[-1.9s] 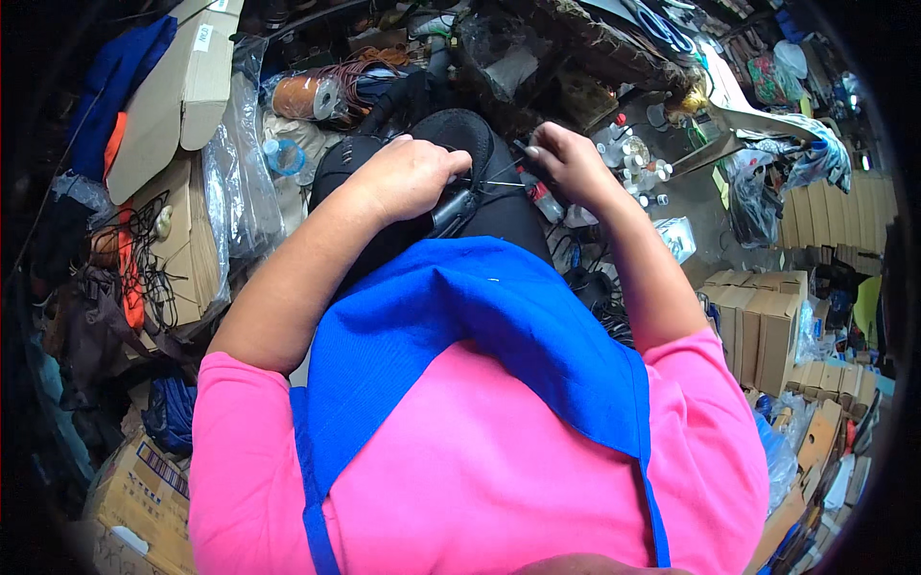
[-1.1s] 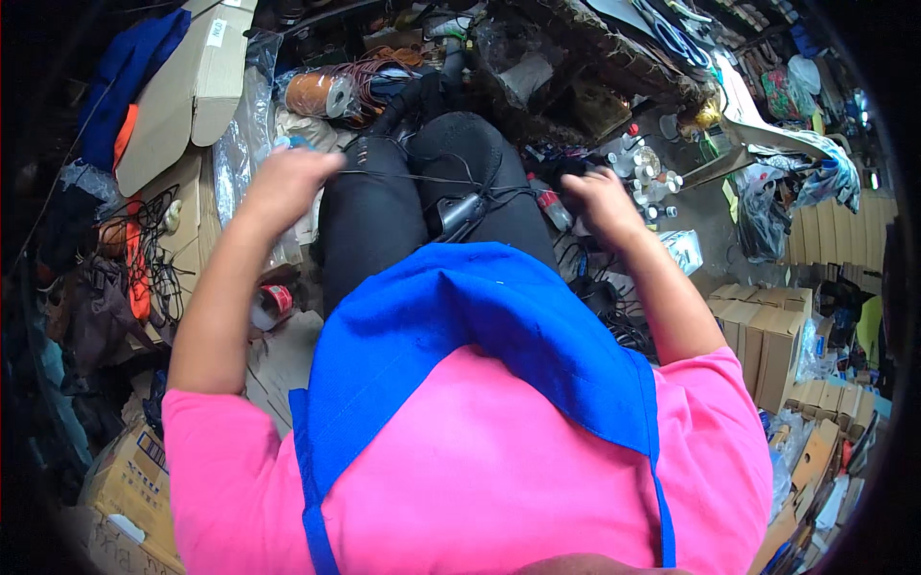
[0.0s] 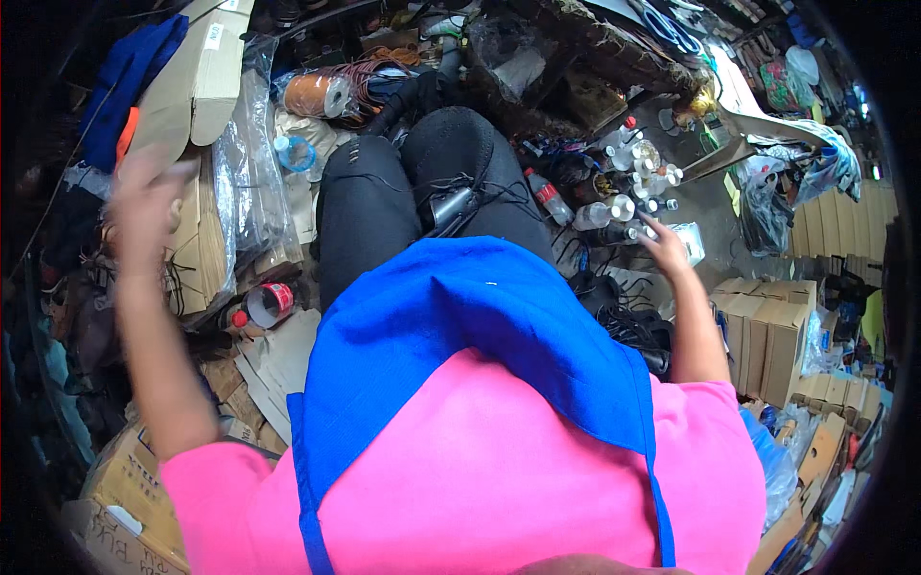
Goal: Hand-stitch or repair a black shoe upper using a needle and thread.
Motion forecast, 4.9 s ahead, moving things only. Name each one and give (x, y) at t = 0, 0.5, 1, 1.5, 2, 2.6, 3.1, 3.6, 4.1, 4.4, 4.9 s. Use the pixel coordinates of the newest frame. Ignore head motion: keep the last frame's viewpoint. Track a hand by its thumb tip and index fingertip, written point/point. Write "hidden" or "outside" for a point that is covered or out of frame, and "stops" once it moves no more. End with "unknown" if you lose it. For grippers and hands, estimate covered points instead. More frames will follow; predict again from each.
black shoe: (450, 172) (450, 172) (450, 172) (450, 172) (447, 181) (446, 178) (447, 179) (441, 181) (429, 177) stops
steel sewing needle: hidden hidden hidden hidden (498, 166) (476, 172) (466, 178) hidden hidden hidden hidden
black thread: (486, 188) (392, 177) (359, 181) (395, 199) (490, 180) hidden hidden hidden (474, 184) (476, 171) (478, 194)
left hand: (162, 181)/(153, 151) (271, 189)/(268, 199) (225, 196)/(230, 207) (318, 140)/(324, 108) (458, 177)/(458, 150) (454, 176)/(459, 169) (448, 183)/(465, 172) (448, 169)/(464, 130) (391, 225)/(385, 206) (352, 218)/(356, 185) (289, 126)/(308, 155)
right hand: (636, 240)/(642, 218) (580, 197)/(589, 195) (513, 197)/(523, 187) (604, 187)/(601, 173) (511, 171)/(508, 160) (490, 175)/(483, 166) (493, 186)/(479, 176) (477, 181)/(468, 178) (497, 177)/(498, 194) (560, 111)/(544, 122) (519, 188)/(534, 187)

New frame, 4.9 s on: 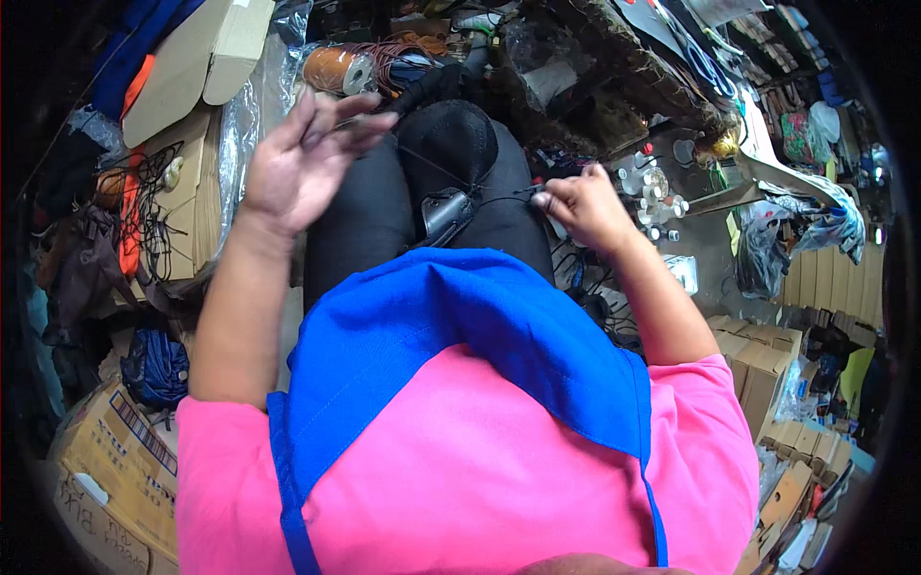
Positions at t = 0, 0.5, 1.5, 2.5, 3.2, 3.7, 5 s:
black shoe: (450, 172) (450, 172) (465, 170) (464, 193) stops
steel sewing needle: hidden (485, 198) hidden hidden (503, 190) stops
black thread: (497, 198) (423, 174) (327, 215) hidden hidden hidden hidden
left hand: (319, 94)/(333, 127) (248, 112)/(264, 138) (450, 228)/(444, 196) (487, 173)/(492, 146) (464, 177)/(494, 152) (463, 180)/(493, 152) (466, 186)/(498, 158)
right hand: (537, 200)/(552, 202) (592, 220)/(583, 195) (479, 152)/(508, 123) (498, 193)/(514, 188) (529, 205)/(513, 184) (517, 201)/(514, 189) (521, 201)/(517, 191)

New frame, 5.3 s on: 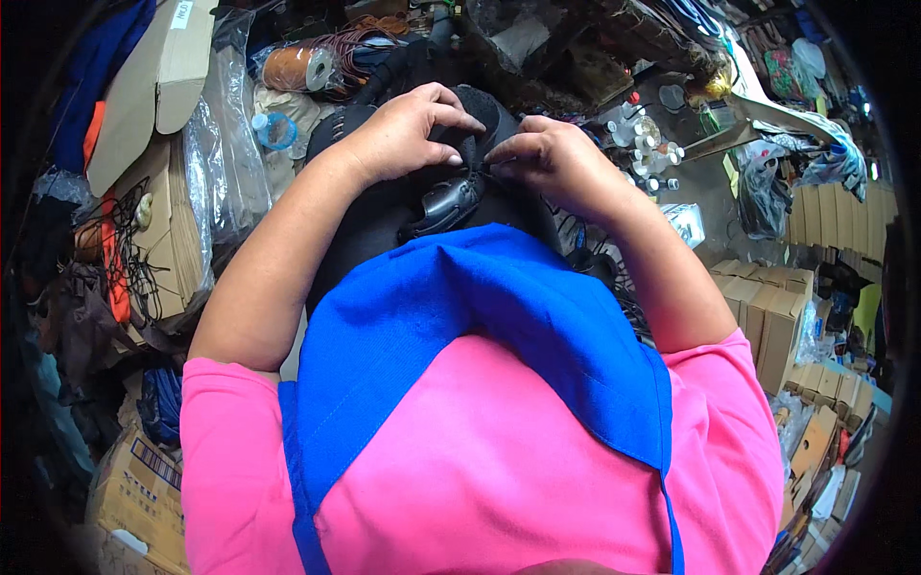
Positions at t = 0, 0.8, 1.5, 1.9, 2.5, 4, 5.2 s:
steel sewing needle: (484, 161) hidden hidden hidden hidden (508, 167) (492, 163)
black thread: hidden (504, 169) (366, 235) (366, 235) (366, 235) (405, 140) (482, 170)
left hand: (449, 163)/(481, 128) (420, 189)/(427, 132) (424, 508)/(410, 428) (371, 574)/(384, 562) (285, 224)/(307, 167) (259, 77)/(273, 110) (419, 158)/(440, 141)
right hand: (515, 173)/(498, 158) (537, 147)/(524, 148) (569, 490)/(524, 417) (636, 493)/(622, 478) (614, 201)/(566, 187) (555, 138)/(540, 137) (520, 179)/(500, 163)

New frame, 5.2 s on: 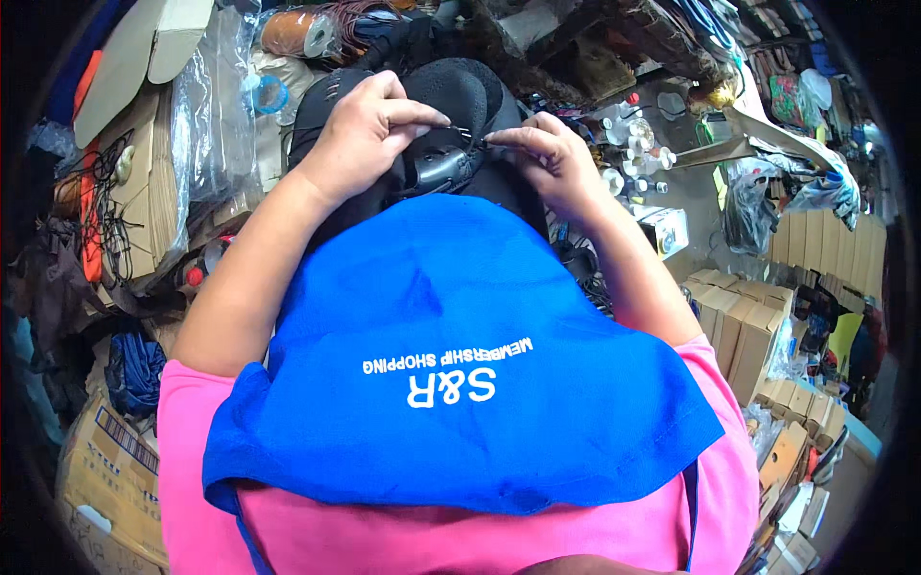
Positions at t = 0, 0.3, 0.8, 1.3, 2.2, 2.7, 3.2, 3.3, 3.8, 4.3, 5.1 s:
steel sewing needle: (456, 128) (463, 136) (465, 137) (468, 139) (468, 137) (508, 135) hidden hidden hidden hidden hidden
steel sewing needle: (486, 142) (486, 141) (482, 141) (483, 142) (463, 135) (452, 132) (510, 137) (514, 139) (446, 137) hidden hidden
black thread: (476, 147) (478, 146) (475, 147) (476, 147) (337, 123) (491, 150) (517, 122) (520, 118) (473, 139) (514, 133) (371, 132)
left hand: (413, 128)/(437, 113) (423, 136)/(451, 126) (427, 141)/(452, 130) (435, 136)/(458, 131) (451, 140)/(453, 131) (424, 130)/(426, 120) (444, 131)/(448, 125) (444, 131)/(447, 124) (403, 136)/(414, 132) (425, 46)/(440, 76) unknown
right hand: (513, 161)/(495, 142) (513, 148)/(492, 138) (509, 152)/(488, 140) (503, 156)/(485, 141) (482, 146)/(480, 136) (507, 158)/(517, 144) (552, 116)/(561, 105) (556, 110)/(565, 101) (515, 147)/(506, 141) (564, 63)/(538, 56) (697, 260)/(701, 251)

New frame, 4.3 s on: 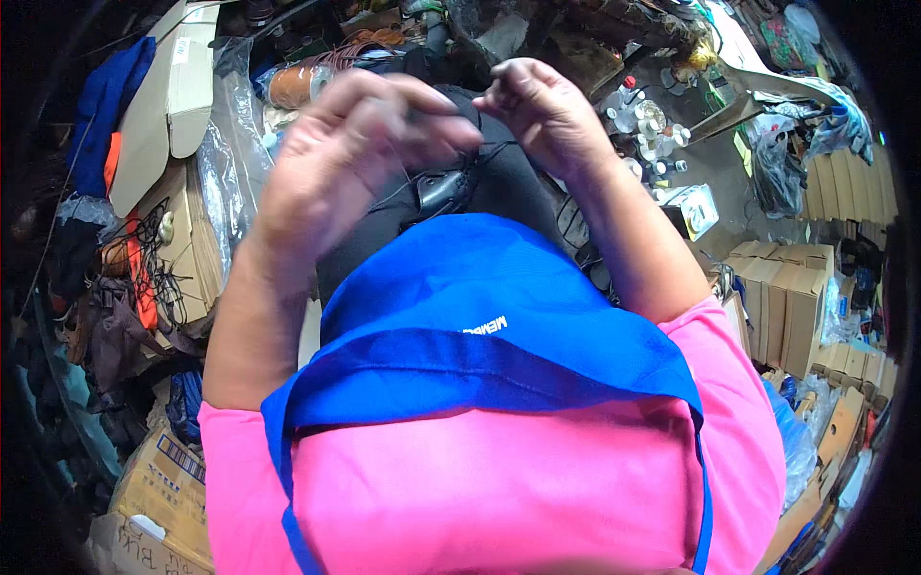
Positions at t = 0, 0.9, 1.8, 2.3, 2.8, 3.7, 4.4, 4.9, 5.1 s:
black thread: (482, 151) (393, 165) (402, 163) hidden hidden hidden (423, 170) (423, 143) (429, 148)
right hand: (524, 70)/(502, 70) (729, 233)/(733, 223) (626, 178)/(623, 164) (498, 151)/(497, 141) (486, 165)/(486, 153) (485, 157)/(468, 151) (500, 176)/(501, 155) (551, 124)/(545, 118) (549, 189)/(570, 196)

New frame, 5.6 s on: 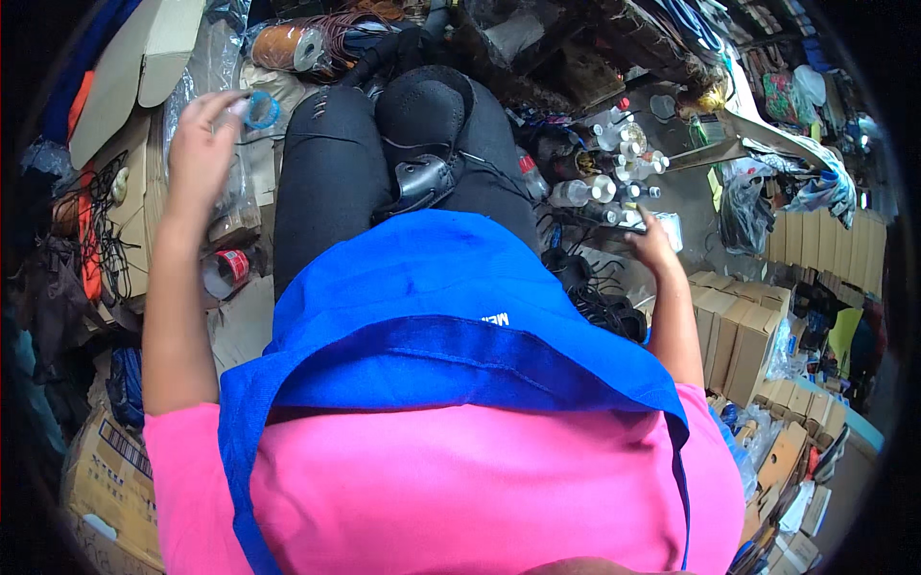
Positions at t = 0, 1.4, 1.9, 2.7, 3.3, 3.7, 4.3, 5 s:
steel sewing needle: (472, 157) hidden hidden (464, 146) (462, 144) (471, 145) (461, 143) (444, 137)
black thread: (403, 145) (495, 155) hidden hidden hidden hidden hidden (386, 149)
left hand: (253, 107)/(249, 103) (424, 151)/(408, 132) (460, 131)/(462, 96) (424, 143)/(468, 103) (428, 142)/(469, 103) (432, 142)/(471, 106) (386, 142)/(403, 103) (379, 146)/(399, 130)
right hand: (619, 225)/(632, 194) (585, 135)/(587, 135) (472, 176)/(486, 168) (506, 166)/(485, 144) (495, 161)/(475, 141) (491, 156)/(471, 143) (477, 156)/(470, 141) (482, 174)/(459, 147)

